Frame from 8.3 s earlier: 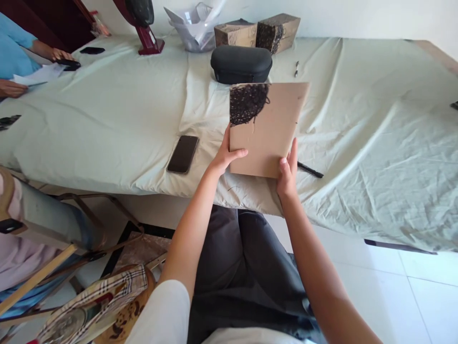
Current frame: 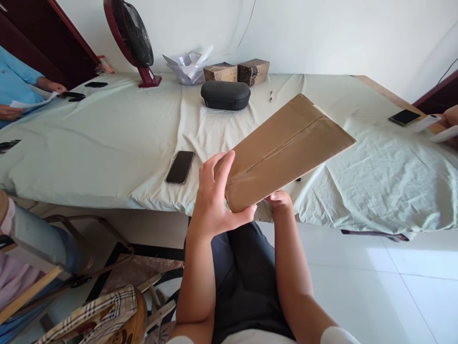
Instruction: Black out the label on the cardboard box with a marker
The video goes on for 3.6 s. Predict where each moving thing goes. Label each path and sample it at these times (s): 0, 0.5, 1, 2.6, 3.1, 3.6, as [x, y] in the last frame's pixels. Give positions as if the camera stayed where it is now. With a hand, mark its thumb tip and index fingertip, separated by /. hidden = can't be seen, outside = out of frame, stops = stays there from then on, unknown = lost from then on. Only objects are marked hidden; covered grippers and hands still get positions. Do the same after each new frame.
cardboard box with black scribbled corner: [285, 153] [276, 157] [260, 151] [255, 159] [255, 159] [240, 164]
left hand: [250, 202]/[236, 151] [255, 208]/[197, 145] [237, 207]/[202, 146] [252, 188]/[214, 147] [258, 179]/[228, 150] [225, 170]/[224, 168]

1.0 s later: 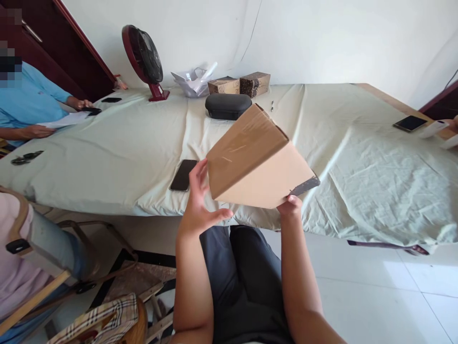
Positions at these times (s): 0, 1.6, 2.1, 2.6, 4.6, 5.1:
cardboard box with black scribbled corner: [259, 161] [254, 168] [254, 168] [241, 172] [256, 172] [248, 175]
left hand: [235, 216]/[203, 157] [252, 196]/[215, 157] [256, 188]/[228, 160] [226, 179]/[226, 177] [240, 206]/[221, 163] [225, 184]/[219, 159]
right hand: [283, 196]/[272, 179] [262, 181]/[280, 153] [269, 193]/[279, 153] [278, 175]/[269, 171] unknown

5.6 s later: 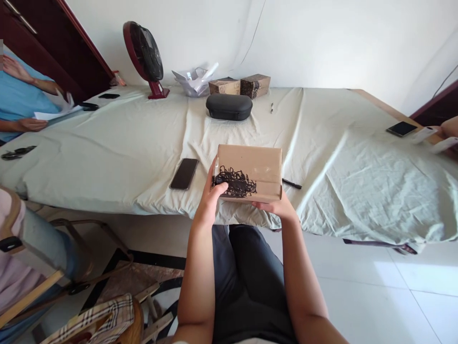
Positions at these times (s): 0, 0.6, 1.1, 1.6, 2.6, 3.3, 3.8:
cardboard box with black scribbled corner: [248, 174] [254, 178] [238, 176] [238, 176] [235, 171] [233, 167] [237, 165]
black marker pen: [291, 183] [291, 183] [282, 178] [276, 175] [241, 198] [249, 158] [304, 173]
left hand: [227, 181]/[220, 155] [242, 204]/[219, 157] [229, 187]/[211, 157] [227, 184]/[212, 157] [229, 183]/[209, 157] [238, 200]/[203, 158] [236, 197]/[201, 157]

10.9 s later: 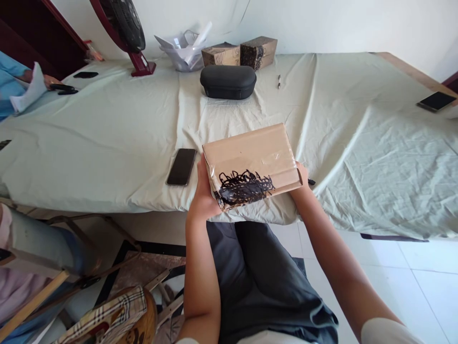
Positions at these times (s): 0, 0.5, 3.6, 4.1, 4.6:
cardboard box with black scribbled corner: [252, 167] [251, 164] hidden [231, 154] [231, 154]
black marker pen: [311, 182] [312, 169] [283, 168] [291, 168] [292, 171]
right hand: [281, 165]/[275, 159] [308, 174]/[309, 154] [293, 172]/[286, 167] [276, 166]/[273, 164] [272, 170]/[275, 163]

